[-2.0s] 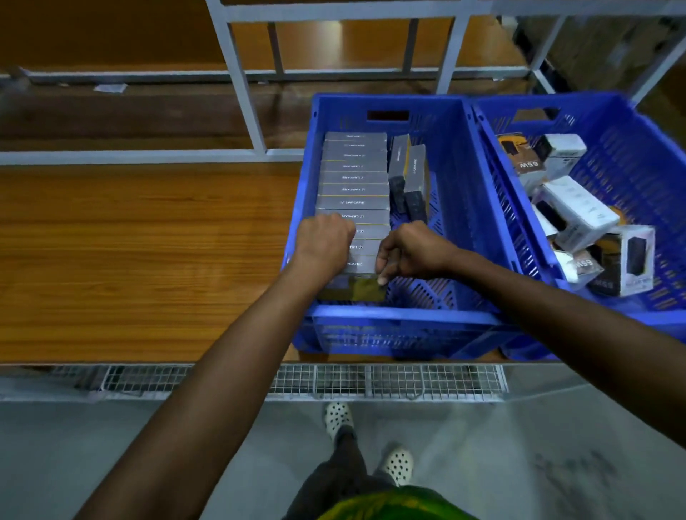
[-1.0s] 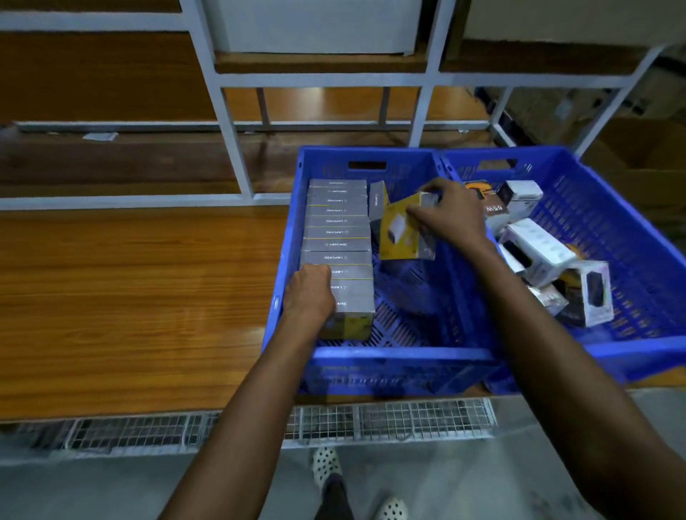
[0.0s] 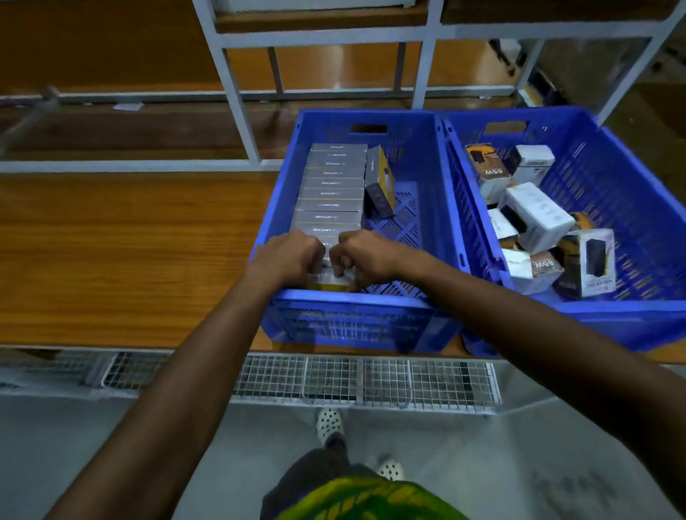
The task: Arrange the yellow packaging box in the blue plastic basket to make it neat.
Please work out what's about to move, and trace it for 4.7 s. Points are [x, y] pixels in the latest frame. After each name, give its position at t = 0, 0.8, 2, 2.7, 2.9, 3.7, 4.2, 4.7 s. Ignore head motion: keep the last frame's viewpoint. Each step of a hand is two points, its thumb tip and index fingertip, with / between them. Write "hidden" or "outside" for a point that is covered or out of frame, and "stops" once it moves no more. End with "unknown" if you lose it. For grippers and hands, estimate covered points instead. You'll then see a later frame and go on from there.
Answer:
yellow and grey Lapcare box: [330, 281] [316, 267] stops
yellow and grey Lapcare box: [379, 180] [372, 160] [308, 243] [306, 267] [318, 284] [308, 291] stops
left hand: [309, 277]/[311, 268] [338, 202]/[327, 198] [289, 249]/[300, 226] [286, 279]/[292, 260] [293, 251]/[304, 244] [348, 174]/[337, 159] [336, 180]/[342, 163] [332, 173]/[340, 169]
right hand: [352, 292]/[342, 272] [370, 192]/[378, 166] [331, 253]/[336, 236] [327, 276]/[326, 260] [338, 288]/[326, 277] [390, 167]/[379, 201] [392, 143]/[374, 160] [398, 130]/[391, 151]

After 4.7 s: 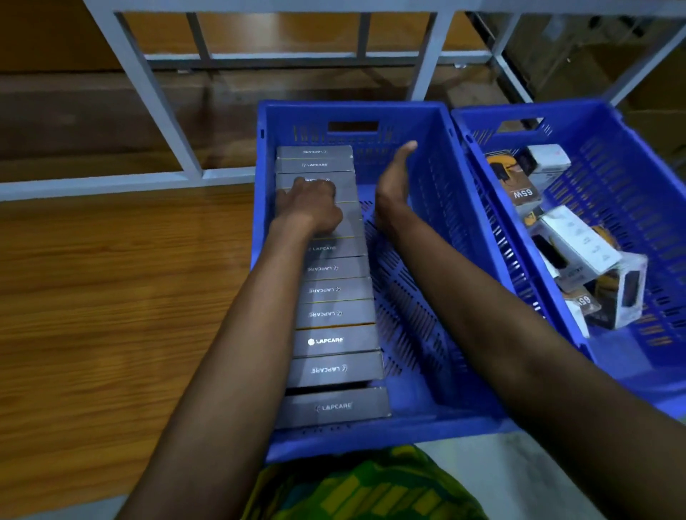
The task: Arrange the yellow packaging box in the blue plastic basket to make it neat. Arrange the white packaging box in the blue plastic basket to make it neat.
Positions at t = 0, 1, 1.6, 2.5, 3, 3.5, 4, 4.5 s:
white and orange 65W charger box: [513, 182] [513, 182] [513, 182] [519, 188] [572, 127] [505, 135] [481, 156] [505, 164]
white and orange 65W charger box: hidden hidden hidden [539, 201] [539, 201] [539, 201] [539, 201] [522, 200]
left hand: [325, 209]/[330, 197] [343, 223]/[356, 203] [477, 203]/[469, 190] [544, 213]/[527, 148] [565, 122]/[541, 136] [501, 142]/[511, 140] [514, 161]/[517, 125] [493, 163]/[520, 142]
right hand: [407, 142]/[388, 161] [398, 239]/[365, 290] [508, 199]/[462, 212] [613, 198]/[601, 199] [624, 98]/[584, 108] [502, 159]/[505, 111] [482, 178]/[476, 153] [507, 202]/[507, 181]

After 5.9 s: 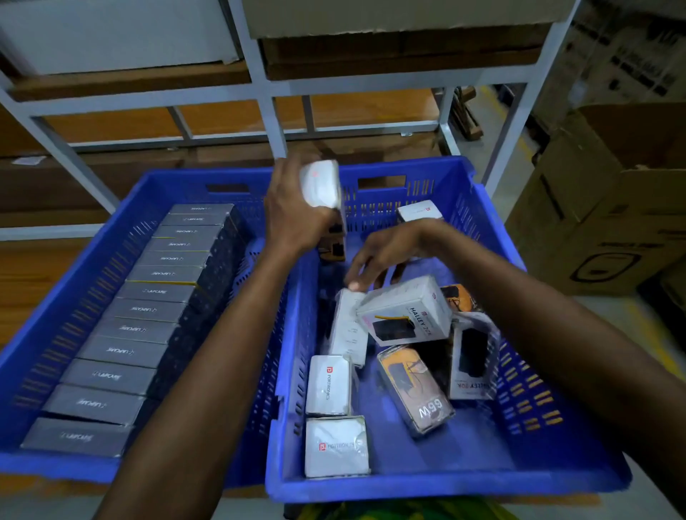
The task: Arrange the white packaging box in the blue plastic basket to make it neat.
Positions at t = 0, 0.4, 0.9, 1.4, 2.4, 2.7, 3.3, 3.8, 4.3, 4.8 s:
white and orange 65W charger box: [322, 189] [342, 228] [336, 248] [332, 259] [338, 238] stops
white Portronics box: [348, 325] [332, 320] [332, 320] [331, 327] [328, 288] [331, 283] stops
white Halley charger box: [405, 312] [389, 324] [389, 324] [389, 324] [389, 324] [389, 324] [383, 328] [340, 311] [331, 318] [333, 314]
left hand: [337, 210]/[315, 167] [353, 250]/[340, 213] [335, 250]/[320, 233] [326, 239]/[342, 231] [330, 276]/[318, 246] [326, 259]/[320, 233] [343, 256]/[341, 232] [332, 243]/[334, 220] [330, 305]/[329, 228] [319, 271]/[337, 229]
right hand: [352, 288]/[349, 285] [342, 259]/[337, 207] [335, 275]/[355, 239] [328, 308]/[341, 300] [329, 301]/[345, 245] [352, 287]/[375, 233] [392, 326]/[373, 284] [353, 323]/[340, 269] [330, 339]/[349, 294] [342, 406]/[341, 345]

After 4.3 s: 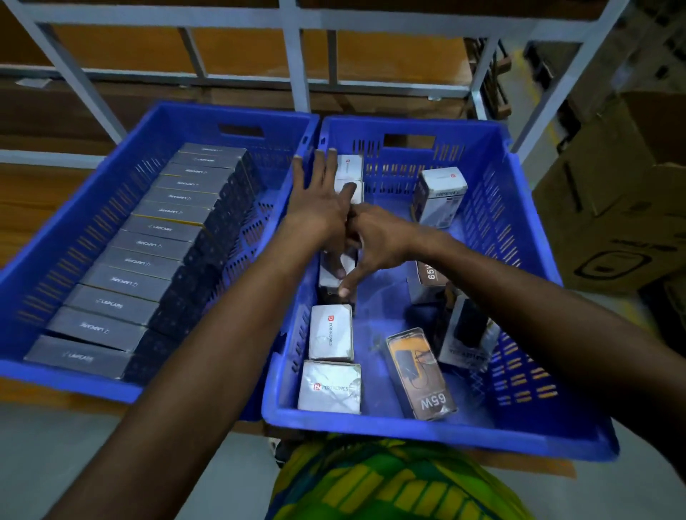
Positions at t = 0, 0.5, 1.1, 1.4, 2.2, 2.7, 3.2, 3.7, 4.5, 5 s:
white Portronics box: [331, 332] [330, 333] [347, 324] [344, 328] [331, 326] [323, 330] stops
white Portronics box: [330, 388] [330, 388] [330, 388] [330, 388] [330, 388] [330, 383] [327, 375] [339, 370] [315, 371] [310, 373]
left hand: [337, 261]/[345, 182] [330, 225]/[353, 184] [328, 242]/[348, 190] [329, 246]/[347, 192] [340, 314]/[346, 227] [321, 291]/[322, 234] [322, 293]/[323, 239] [328, 301]/[322, 240] [341, 303]/[329, 238] [322, 345]/[334, 266]
right hand: [335, 293]/[358, 252] [341, 357]/[344, 301] [393, 331]/[343, 296] [383, 349]/[336, 306] [341, 334]/[376, 303] [337, 386]/[318, 342] [336, 384]/[335, 342] [374, 386]/[330, 328] [337, 376]/[346, 315] [350, 266]/[366, 299]

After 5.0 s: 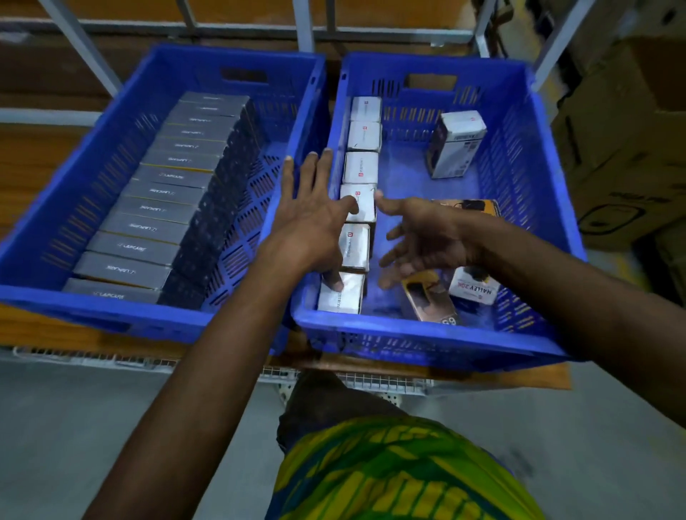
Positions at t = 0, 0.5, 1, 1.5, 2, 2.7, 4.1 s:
white charger box with dark side: [456, 144] [456, 144] [456, 144] [456, 144] [450, 144] [413, 101] [390, 98]
white and orange 65W charger box: [472, 210] [472, 210] [472, 210] [472, 210] [472, 210] [472, 210] [411, 153]
left hand: [341, 277]/[349, 204] [347, 272]/[351, 213] [356, 163]/[383, 144] [332, 157]/[363, 125] [335, 158]/[365, 125] [364, 141]/[387, 148] [388, 146]/[391, 127]
right hand: [367, 198]/[380, 238] [401, 192]/[379, 234] [407, 169]/[364, 201] [413, 134]/[390, 159] [429, 141]/[433, 107] [404, 108]/[446, 84] [397, 125]/[420, 113]

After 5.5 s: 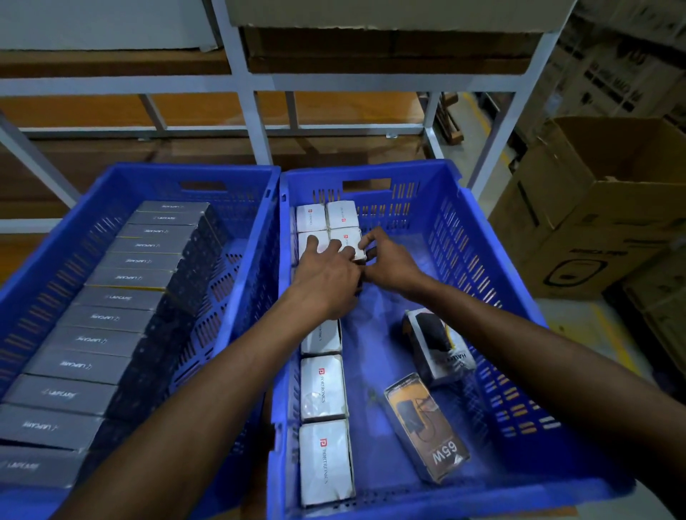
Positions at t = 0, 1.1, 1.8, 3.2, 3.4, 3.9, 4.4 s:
white Halley charger box: [437, 344] [407, 356] [368, 273] [359, 307] [349, 309] stops
white and orange 65W charger box: [427, 427] [427, 427] [427, 427] [427, 427] [427, 427] [387, 381] [374, 330]
left hand: [355, 283]/[351, 271] [376, 295]/[382, 294] [377, 280]/[354, 225] [346, 289]/[335, 259] [339, 286]/[329, 257] [340, 289]/[341, 270] [375, 319]/[358, 264]
right hand: [355, 273]/[361, 250] [376, 342]/[399, 322] [365, 235]/[371, 239] [366, 309]/[368, 251] [365, 406]/[378, 362] [362, 350]/[370, 314] [368, 296]/[370, 265]

